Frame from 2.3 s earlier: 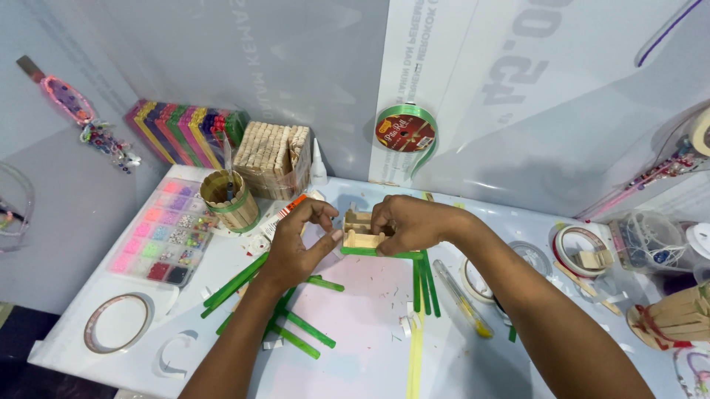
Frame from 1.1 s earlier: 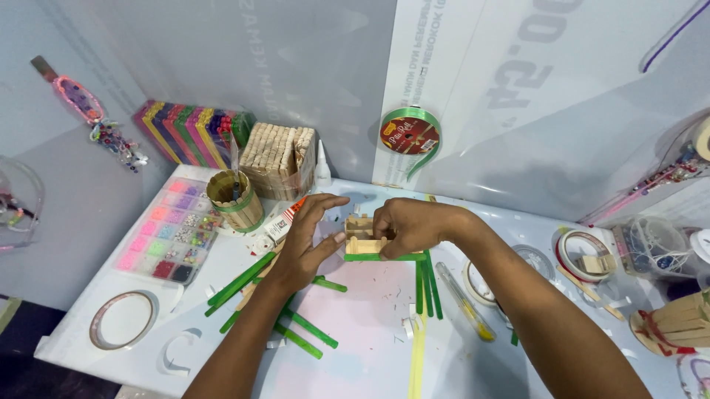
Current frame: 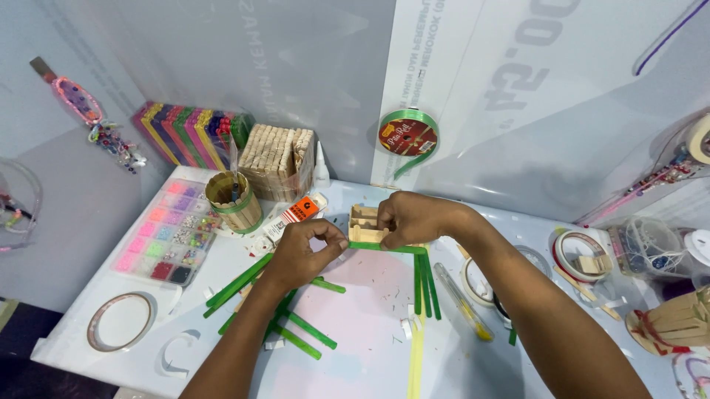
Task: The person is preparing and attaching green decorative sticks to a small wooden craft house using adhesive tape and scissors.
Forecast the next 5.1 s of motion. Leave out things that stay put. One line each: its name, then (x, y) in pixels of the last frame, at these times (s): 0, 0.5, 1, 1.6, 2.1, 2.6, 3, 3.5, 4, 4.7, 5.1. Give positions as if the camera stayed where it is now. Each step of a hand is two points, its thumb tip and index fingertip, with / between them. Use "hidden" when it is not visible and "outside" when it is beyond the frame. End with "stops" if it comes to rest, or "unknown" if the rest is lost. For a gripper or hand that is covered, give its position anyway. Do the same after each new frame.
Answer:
small wooden craft house: (371, 227) (371, 226) (369, 225) (370, 224) (369, 224) (369, 219) (369, 214) (370, 210) (359, 203) (364, 212) (364, 209)
green craft stick: (387, 248) (386, 247) (386, 247) (385, 246) (385, 245) (386, 242) (380, 235) (381, 229) (368, 223) (373, 239) (373, 236)
left hand: (344, 245)/(344, 246) (342, 245)/(344, 245) (342, 244)/(343, 245) (341, 242)/(343, 244) (332, 223)/(338, 233) (332, 224)/(338, 222) (337, 226)/(335, 227) (345, 235)/(338, 245) (345, 231)/(339, 242) (342, 229)/(336, 219) (339, 225)/(332, 223)
right hand: (385, 245)/(387, 240) (384, 244)/(386, 240) (382, 245)/(385, 240) (380, 244)/(386, 239) (381, 241)/(385, 237) (382, 236)/(383, 233) (376, 234)/(381, 228) (377, 226)/(378, 224) (366, 223)/(367, 217) (369, 238)/(369, 227) (370, 236)/(369, 225)

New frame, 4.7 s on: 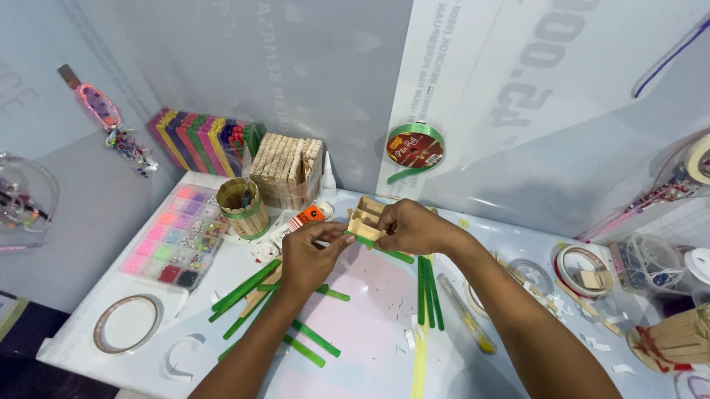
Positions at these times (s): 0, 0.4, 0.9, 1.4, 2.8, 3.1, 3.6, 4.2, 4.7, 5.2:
small wooden craft house: (372, 221) (372, 218) (367, 217) (366, 219) (375, 238) (375, 238) (383, 244) stops
green craft stick: (380, 247) (380, 244) (372, 244) (372, 247) (377, 272) (377, 272) (398, 274) (405, 328) (420, 339) (420, 339)
black-handled scissors: hidden hidden hidden hidden hidden (486, 273) (509, 290) (509, 290) (506, 287) (518, 283)
left hand: (351, 237)/(344, 227) (348, 233)/(340, 230) (366, 246)/(365, 247) (362, 253)/(362, 259) (363, 275)/(364, 270) (365, 276)/(365, 270) (383, 282)/(383, 271) (383, 277)/(379, 271) (372, 282)/(377, 277) (361, 279)/(381, 260)
right hand: (376, 246)/(376, 235) (377, 244)/(377, 234) (371, 242)/(372, 236) (371, 244)/(372, 238) (436, 258)/(432, 247) (468, 277)/(466, 267) (412, 272)/(410, 268) (420, 331)/(424, 324) (511, 311)/(512, 285) (524, 311)/(521, 288)

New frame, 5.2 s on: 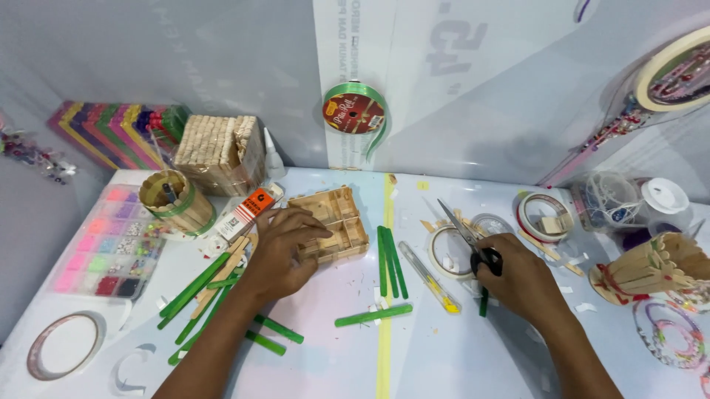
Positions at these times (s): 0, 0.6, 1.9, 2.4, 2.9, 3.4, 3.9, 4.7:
black-handled scissors: (473, 244) (454, 259) (431, 319) (429, 324) (450, 334) (439, 340) stops
thin white tape roll: (453, 250) (453, 250) (392, 309) (382, 328) (367, 335) (366, 346) stops
left hand: (312, 262)/(331, 239) (322, 245)/(327, 231) (378, 287)/(379, 290) (378, 295)/(383, 295) (377, 297)/(373, 304) (376, 303)/(375, 311) stops
right hand: (483, 270)/(481, 247) (461, 289)/(461, 267) (402, 344)/(420, 326) (412, 361)/(429, 336) (461, 371)/(448, 344) (450, 376)/(436, 351) (446, 374)/(433, 352) (451, 378)/(436, 353)

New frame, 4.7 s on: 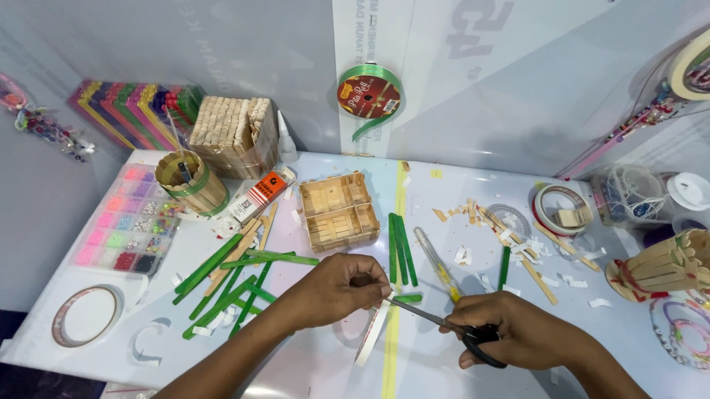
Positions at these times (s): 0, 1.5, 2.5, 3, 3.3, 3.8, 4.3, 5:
black-handled scissors: (446, 324) (471, 263) (489, 283) stops
thin white tape roll: (373, 332) hidden (409, 335) (438, 223) stops
small white piece of tape: (389, 296) (377, 308) (405, 286) (363, 249) (389, 265) (402, 282) (403, 280) (405, 254)
left hand: (388, 291)/(386, 298) (366, 310)/(367, 308) (399, 282)/(405, 284) (353, 244)/(357, 238) (386, 258)/(370, 235) (406, 279)/(382, 238) (397, 268)/(380, 236) (339, 236)/(337, 247)
right hand: (457, 364)/(443, 340) (469, 295)/(487, 279) (433, 317)/(422, 310) (460, 216)/(457, 218) (422, 251)/(413, 249) (408, 285)/(404, 287) (409, 281)/(410, 283) (412, 260)/(409, 261)

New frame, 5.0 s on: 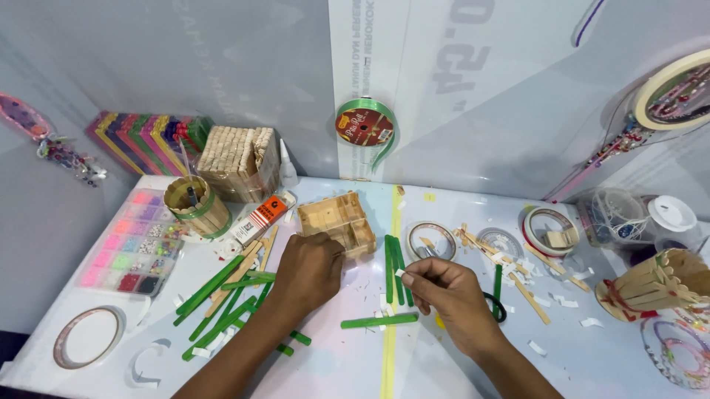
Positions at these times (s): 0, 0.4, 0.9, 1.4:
small wooden craft house: (337, 226) (360, 236) (356, 241) (356, 242)
small white piece of tape: (399, 273) (382, 254) (374, 261) (372, 263)
left hand: (337, 256)/(335, 267) (357, 250)/(360, 255) (364, 263)/(364, 261) (366, 265)/(366, 264)
right hand: (405, 278)/(403, 279) (385, 258)/(383, 258) (377, 264)/(377, 268) (377, 263)/(378, 270)

